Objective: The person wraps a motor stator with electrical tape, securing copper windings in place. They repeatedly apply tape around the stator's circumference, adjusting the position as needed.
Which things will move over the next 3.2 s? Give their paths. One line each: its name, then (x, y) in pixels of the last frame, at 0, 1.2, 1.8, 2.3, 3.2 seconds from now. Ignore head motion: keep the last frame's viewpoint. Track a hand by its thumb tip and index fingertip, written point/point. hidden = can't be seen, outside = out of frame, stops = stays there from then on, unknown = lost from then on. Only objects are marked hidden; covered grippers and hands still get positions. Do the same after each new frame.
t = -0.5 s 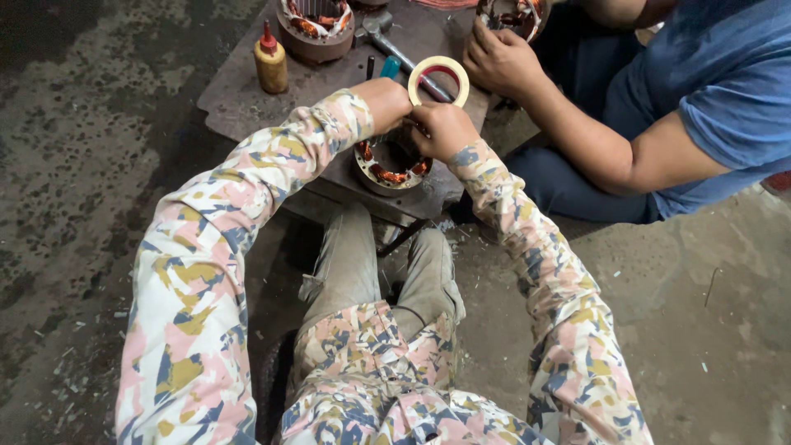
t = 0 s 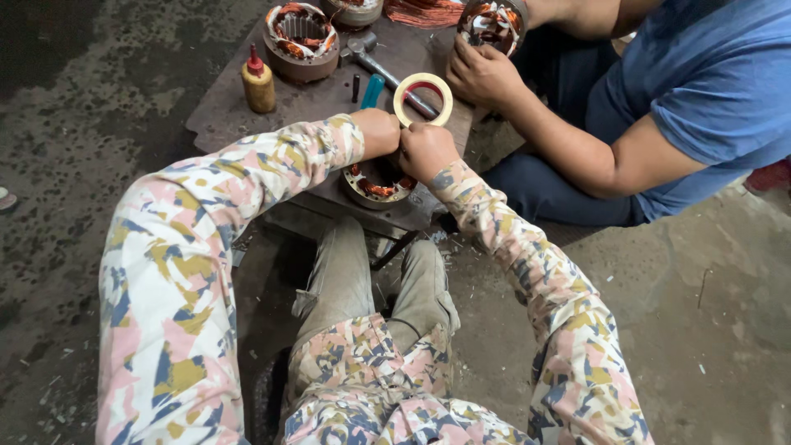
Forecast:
left hand: (387, 142)/(387, 140) (389, 134)/(393, 127) (393, 135)/(395, 127) (399, 126)/(386, 127) (373, 132)/(370, 131)
right hand: (405, 153)/(410, 146) (395, 142)/(397, 131) (393, 135)/(398, 131) (398, 122)/(395, 129) (401, 133)/(408, 133)

